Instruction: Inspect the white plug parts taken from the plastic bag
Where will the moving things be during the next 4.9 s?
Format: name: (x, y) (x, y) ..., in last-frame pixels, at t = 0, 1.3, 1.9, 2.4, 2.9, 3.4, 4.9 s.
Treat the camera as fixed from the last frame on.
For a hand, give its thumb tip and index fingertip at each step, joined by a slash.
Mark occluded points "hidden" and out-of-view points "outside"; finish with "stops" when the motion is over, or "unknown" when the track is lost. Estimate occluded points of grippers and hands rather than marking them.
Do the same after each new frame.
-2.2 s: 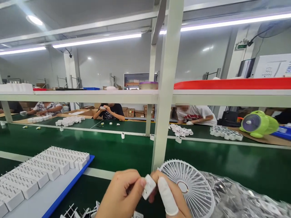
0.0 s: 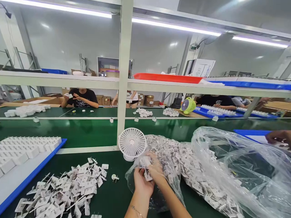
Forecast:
handful of white plug parts: (146, 170) (112, 162) (103, 134) (105, 136) (108, 138) (103, 138) (94, 140)
white plug part: hidden hidden hidden hidden (108, 125) (117, 122) (113, 130)
left hand: (141, 164)/(145, 165) (111, 153)/(116, 152) (100, 132)/(103, 131) unknown
right hand: (144, 156)/(144, 156) (113, 159)/(109, 151) (111, 127)/(102, 124) (109, 129)/(100, 126) (105, 123)/(106, 123) (117, 119)/(118, 117) (115, 128)/(114, 127)

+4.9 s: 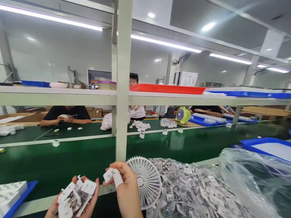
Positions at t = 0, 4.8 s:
handful of white plug parts: (75, 197) (45, 193)
left hand: (71, 194)/(73, 177) (33, 201)/(39, 178)
right hand: (111, 172)/(110, 167) outside

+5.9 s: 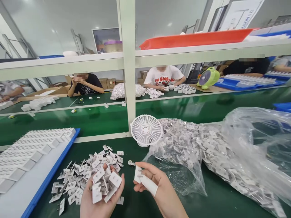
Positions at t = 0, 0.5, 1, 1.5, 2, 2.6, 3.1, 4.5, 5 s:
handful of white plug parts: (105, 182) (109, 158) (101, 159) (98, 163) (95, 167) (83, 165) (82, 164) (94, 164) (98, 169)
white plug part: (138, 174) (136, 143) (125, 148) (116, 153) (115, 160) (100, 173) hidden hidden hidden
white plug part: hidden hidden hidden hidden hidden hidden hidden (111, 147) (109, 153)
left hand: (102, 177)/(104, 165) (108, 149)/(109, 142) (101, 150)/(102, 144) (95, 157)/(97, 148) (92, 161)/(93, 149) (78, 164)/(77, 153) (78, 162)/(76, 152) (93, 158)/(94, 149) (97, 161)/(98, 152)
right hand: (138, 173)/(134, 163) (134, 146)/(132, 136) unknown

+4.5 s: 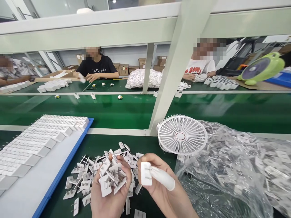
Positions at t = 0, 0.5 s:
handful of white plug parts: (112, 176) (118, 185)
white plug part: (146, 174) (135, 172)
left hand: (111, 167)/(112, 155) (116, 171)/(117, 161)
right hand: (149, 166)/(142, 160) (135, 168)/(135, 168)

